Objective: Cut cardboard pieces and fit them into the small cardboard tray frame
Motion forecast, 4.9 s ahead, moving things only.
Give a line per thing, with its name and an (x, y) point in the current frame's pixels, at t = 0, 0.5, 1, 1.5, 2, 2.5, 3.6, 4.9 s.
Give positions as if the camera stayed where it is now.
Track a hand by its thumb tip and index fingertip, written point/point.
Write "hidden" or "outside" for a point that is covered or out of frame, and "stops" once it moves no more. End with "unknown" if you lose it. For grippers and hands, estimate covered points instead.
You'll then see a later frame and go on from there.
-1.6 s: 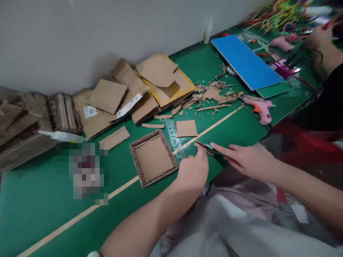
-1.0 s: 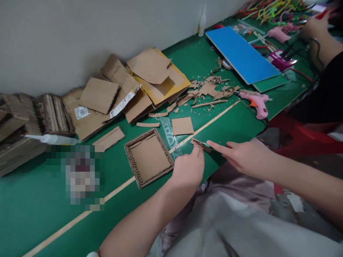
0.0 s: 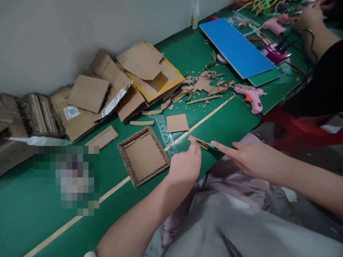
green and black utility knife: (218, 149) (229, 155) (231, 156) (218, 146) (213, 146) (211, 146) (216, 148) (237, 160)
left hand: (193, 157)/(196, 143) (193, 158)/(196, 144) (194, 159)/(199, 145) (197, 158)/(197, 143) (200, 157)/(198, 143) (201, 158)/(198, 142) (198, 155)/(197, 144) (203, 159)/(201, 144)
right hand: (235, 155)/(213, 143) (252, 163)/(226, 151) (249, 164)/(229, 152) (229, 152)/(214, 138) (223, 151)/(208, 138) (220, 151)/(205, 139) (231, 156)/(212, 142) (254, 167)/(236, 152)

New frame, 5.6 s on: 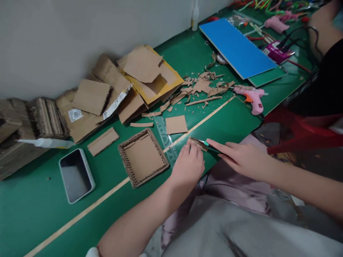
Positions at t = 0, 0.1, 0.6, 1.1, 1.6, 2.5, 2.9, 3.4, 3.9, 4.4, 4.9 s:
green and black utility knife: (213, 148) (213, 149) (208, 146) (214, 149) (231, 157) (230, 148) (234, 145) (216, 126) (198, 104) (201, 112) (201, 112)
small narrow cardboard strip: (198, 145) (197, 145) (198, 146) (198, 145) (199, 144) (199, 149) (192, 141) (188, 142) (180, 138) (184, 135) (183, 133)
left hand: (202, 161)/(199, 146) (202, 161)/(199, 145) (202, 159)/(198, 146) (201, 157)/(199, 147) (202, 157)/(199, 146) (196, 152)/(191, 149) (192, 144)/(190, 143) (191, 140)/(184, 141) (182, 139)/(175, 140) (182, 135)/(177, 129) (185, 138)/(183, 127)
right hand: (223, 154)/(209, 140) (222, 153)/(207, 140) (221, 150)/(203, 139) (230, 156)/(210, 144) (255, 167)/(227, 153) (236, 156)/(230, 139) (241, 153)/(234, 138) (211, 128)/(210, 126) (184, 131)/(187, 112) (187, 128)/(190, 116) (188, 128)/(190, 115)

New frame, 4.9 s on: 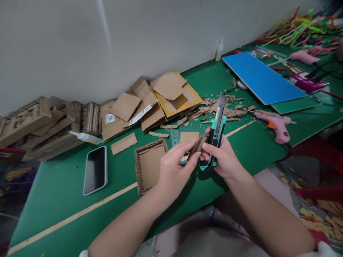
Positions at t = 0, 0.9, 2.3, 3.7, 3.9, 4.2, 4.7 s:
green and black utility knife: (217, 131) (223, 130) (230, 147) (229, 179) (228, 177) (229, 178) (235, 182)
small narrow cardboard strip: (196, 148) (195, 150) (211, 161) (204, 158) (203, 158) (204, 157) (207, 164)
left hand: (197, 154)/(197, 142) (195, 153)/(200, 146) (211, 166)/(213, 164) (206, 162)/(206, 161) (206, 162)/(205, 161) (206, 163)/(207, 161) (207, 167)/(208, 166)
right hand: (202, 144)/(205, 132) (200, 152)/(207, 136) (218, 163)/(219, 150) (235, 193)/(226, 168) (235, 192)/(225, 168) (238, 193)/(226, 169) (241, 197)/(232, 170)

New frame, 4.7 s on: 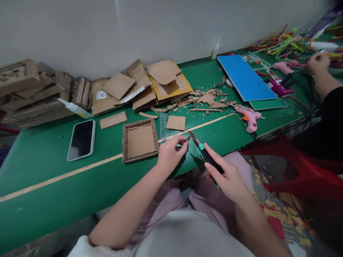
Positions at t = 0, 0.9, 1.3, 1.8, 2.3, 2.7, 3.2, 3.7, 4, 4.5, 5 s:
green and black utility knife: (205, 153) (205, 155) (204, 156) (204, 155) (226, 156) (229, 147) (198, 141) (194, 140) stops
small narrow cardboard strip: (186, 140) (186, 141) (186, 141) (186, 141) (189, 146) (184, 144) stops
left hand: (186, 143)/(187, 142) (187, 143)/(188, 142) (187, 143)/(188, 142) (187, 142)/(187, 142) (190, 146)/(194, 144) (199, 164)/(195, 150) (200, 164)/(195, 149) (200, 164)/(195, 150) (200, 164)/(195, 150) (200, 163)/(193, 149) (200, 163)/(190, 147)
right hand: (207, 164)/(205, 144) (208, 167)/(203, 148) (208, 168)/(203, 149) (207, 167)/(202, 148) (224, 159)/(225, 144) (223, 149)/(221, 142) (192, 143)/(202, 139) (188, 142)/(198, 139) stops

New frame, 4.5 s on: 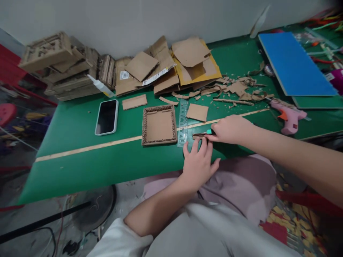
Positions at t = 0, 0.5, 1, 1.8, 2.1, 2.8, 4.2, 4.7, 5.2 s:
green and black utility knife: (213, 132) (215, 132) (227, 132) (241, 111) (222, 115) (215, 134) (216, 145) (216, 146) (220, 148)
left hand: (218, 158)/(212, 142) (218, 158)/(210, 139) (218, 157)/(210, 139) (217, 154)/(211, 137) (211, 154)/(209, 139) (205, 156)/(205, 144) stops
right hand: (207, 135)/(219, 133) (207, 135)/(220, 132) (219, 135)/(232, 132) (242, 110)/(238, 85) (220, 114)/(216, 94) (215, 137)/(206, 128) (219, 146)/(220, 147) (220, 146)/(220, 148) (223, 149)/(223, 150)

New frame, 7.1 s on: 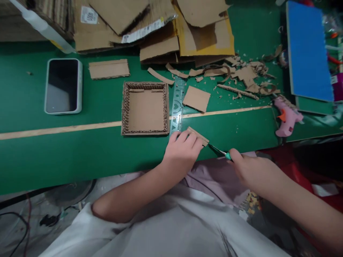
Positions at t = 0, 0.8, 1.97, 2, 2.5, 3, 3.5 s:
green and black utility knife: (231, 157) (228, 114) (254, 113) stops
small narrow cardboard strip: (198, 136) (202, 111) (207, 141) (208, 141) (206, 142) (203, 141) (202, 124)
left hand: (201, 145)/(199, 140) (201, 116)/(207, 111) (211, 136)/(201, 139) (211, 136)/(201, 140) (211, 133)/(204, 139) (211, 129)/(203, 135) (207, 122)/(203, 121)
right hand: (233, 160)/(236, 162) (222, 119)/(225, 106) (209, 128)/(207, 125) (209, 128)/(207, 125) (210, 133)/(212, 131) (210, 127)/(210, 127) (207, 123)/(209, 117)

